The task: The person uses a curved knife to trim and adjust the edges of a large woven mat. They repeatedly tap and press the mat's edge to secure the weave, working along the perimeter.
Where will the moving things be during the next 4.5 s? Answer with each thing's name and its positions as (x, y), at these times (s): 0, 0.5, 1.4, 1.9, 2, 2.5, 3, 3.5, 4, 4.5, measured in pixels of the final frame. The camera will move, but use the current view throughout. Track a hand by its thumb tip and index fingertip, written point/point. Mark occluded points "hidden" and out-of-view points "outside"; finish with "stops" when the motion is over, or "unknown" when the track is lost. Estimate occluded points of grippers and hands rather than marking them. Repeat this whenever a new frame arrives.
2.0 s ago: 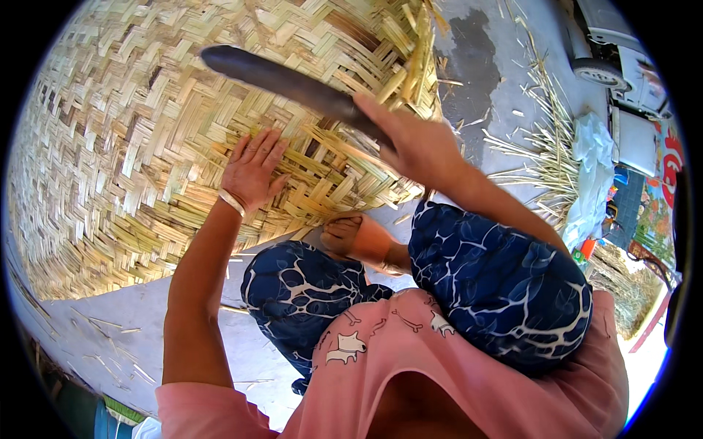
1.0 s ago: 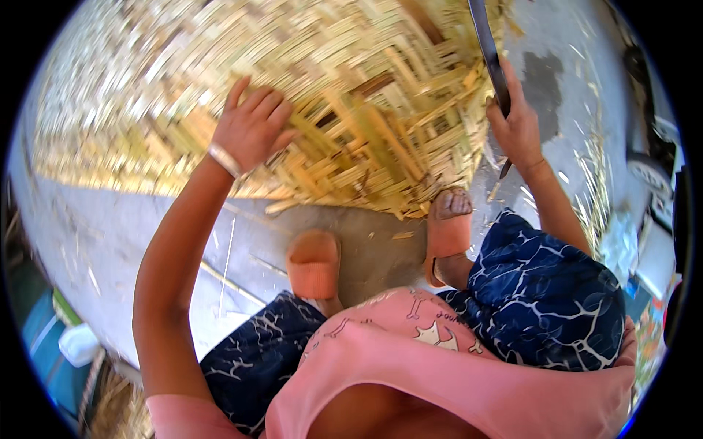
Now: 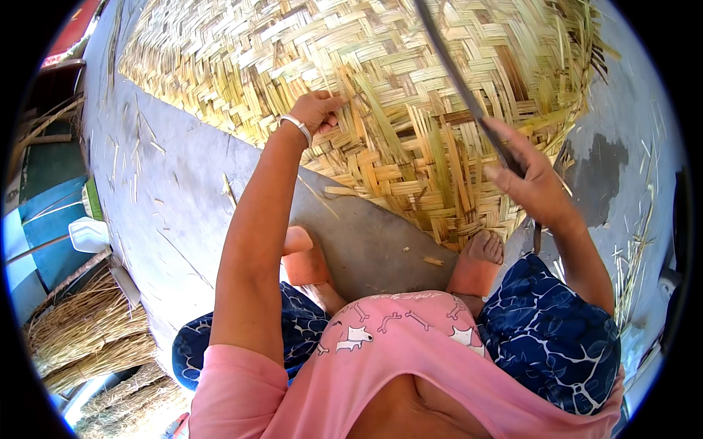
long curved dark knife: (480, 119) (413, 156) (429, 147) (429, 156) (429, 160) (425, 155) (415, 151) (400, 152) (377, 109) (382, 109)
left hand: (345, 98)/(340, 103) (354, 112)/(348, 118) (381, 169)/(364, 144) (374, 176)/(356, 147) (368, 164)/(346, 137) (363, 167)/(349, 142) (331, 100)/(319, 95) (315, 80)/(317, 86) (317, 68)/(306, 72) (332, 82)/(325, 84)
right hand: (491, 174)/(488, 125) (444, 216)/(429, 165) (442, 197)/(437, 156) (448, 208)/(439, 170) (445, 208)/(439, 168) (438, 200)/(432, 160) (442, 210)/(432, 166) (454, 192)/(425, 159) (419, 135)/(395, 112) (404, 124)/(385, 107)

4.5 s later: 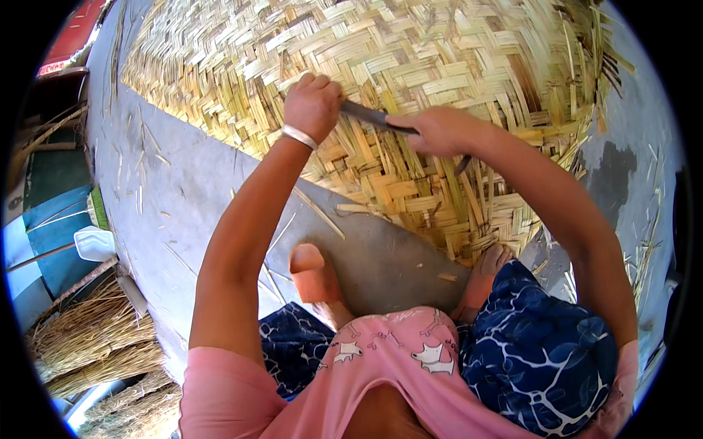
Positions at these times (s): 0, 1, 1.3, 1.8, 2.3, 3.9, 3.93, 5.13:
long curved dark knife: (393, 123) (400, 157) (382, 147) (375, 143) (376, 143) (413, 168) (409, 167) (413, 178)
left hand: (342, 95)/(334, 97) (337, 125)/(334, 133) (329, 119)/(330, 126) (340, 129)/(338, 137) (349, 123)/(327, 132) (342, 111)/(338, 126) (343, 112)/(340, 128) (353, 129)/(334, 142)
right hand: (416, 140)/(396, 121) (418, 187)/(409, 163) (402, 176)/(394, 153) (392, 175)/(392, 157) (393, 177)/(383, 148) (440, 203)/(426, 177) (438, 202)/(424, 175) (436, 220)/(435, 200)

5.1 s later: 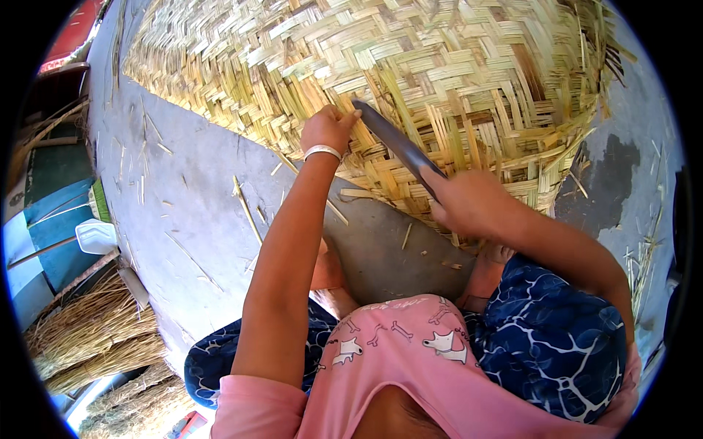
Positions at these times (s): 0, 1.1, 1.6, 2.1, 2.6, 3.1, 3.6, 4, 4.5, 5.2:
long curved dark knife: (418, 162) (454, 165) (425, 156) (407, 142) (408, 141) (453, 174) (443, 177) (439, 164) (417, 153) (421, 156)
left hand: (357, 115)/(338, 128) (374, 129)/(369, 135) (363, 122)/(362, 130) (372, 128)/(372, 137) (373, 126)/(364, 137) (369, 120)/(356, 132) (382, 114)/(383, 118) (376, 115)/(373, 127) (379, 115)/(374, 131) (391, 121)/(379, 135)
right hand: (442, 205)/(440, 185) (485, 218)/(460, 175) (452, 189)/(439, 165) (419, 173)/(412, 141) (423, 171)/(418, 148) (489, 221)/(478, 188) (480, 220)/(458, 190) (465, 200)/(451, 171) (427, 183)/(423, 152) (431, 184)/(423, 152)

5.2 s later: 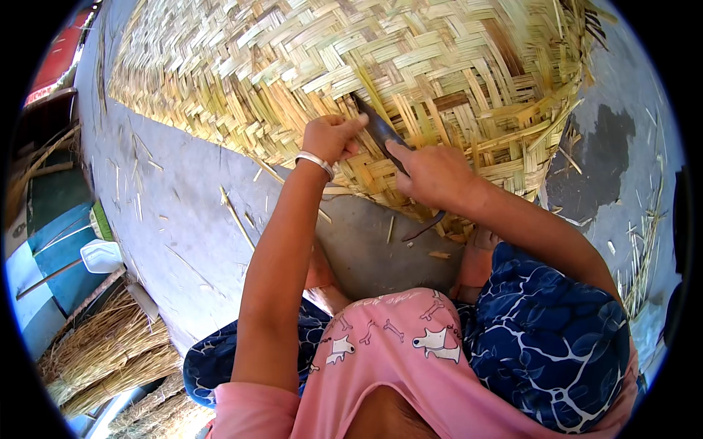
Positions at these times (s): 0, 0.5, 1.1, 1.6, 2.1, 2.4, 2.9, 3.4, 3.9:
long curved dark knife: (394, 147) (441, 170) (439, 172) (430, 162) (424, 154) (432, 154) (423, 149) (416, 150) (468, 192)
left hand: (361, 115)/(352, 130) (366, 123)/(346, 134) (381, 128)/(376, 137) (378, 138)/(376, 145) (365, 116)/(365, 129) (361, 118)/(361, 131) (364, 116)/(362, 132) (377, 114)/(374, 129) (383, 137)/(363, 145)
right hand: (406, 174)/(397, 143) (479, 220)/(465, 184) (478, 216)/(455, 183) (458, 198)/(445, 172) (449, 188)/(442, 167) (458, 187)/(444, 161) (446, 185)/(439, 159) (431, 183)/(423, 150) (502, 243)/(487, 203)

